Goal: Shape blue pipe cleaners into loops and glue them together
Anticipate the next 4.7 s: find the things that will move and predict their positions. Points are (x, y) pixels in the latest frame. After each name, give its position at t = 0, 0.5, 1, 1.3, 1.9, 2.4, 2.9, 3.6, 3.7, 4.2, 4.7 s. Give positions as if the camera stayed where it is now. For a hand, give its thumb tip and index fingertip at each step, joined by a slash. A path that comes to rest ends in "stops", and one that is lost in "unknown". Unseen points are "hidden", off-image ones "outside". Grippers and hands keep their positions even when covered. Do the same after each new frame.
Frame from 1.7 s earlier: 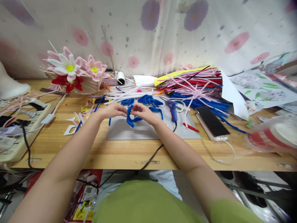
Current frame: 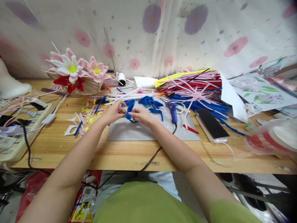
blue pipe cleaner double-loop piece: (129, 114) (119, 100) (125, 111) (124, 112) (121, 114) stops
left hand: (127, 116)/(125, 107) (123, 105)/(115, 101) (130, 107)/(126, 107) (133, 111)/(124, 106) (103, 107)/(102, 108) (105, 108)/(104, 108) (117, 112)/(114, 108) (122, 115)/(119, 114) (122, 116)/(120, 114) (121, 114)/(121, 113) (105, 108)/(106, 113)
right hand: (128, 113)/(132, 114) (138, 110)/(141, 110) (127, 113)/(128, 114) (129, 113)/(130, 113) (131, 113)/(130, 114) (132, 108)/(132, 109) (123, 108)/(122, 108) (125, 116)/(123, 117) (124, 116)/(123, 117) (129, 110)/(128, 112) (136, 106)/(136, 107)

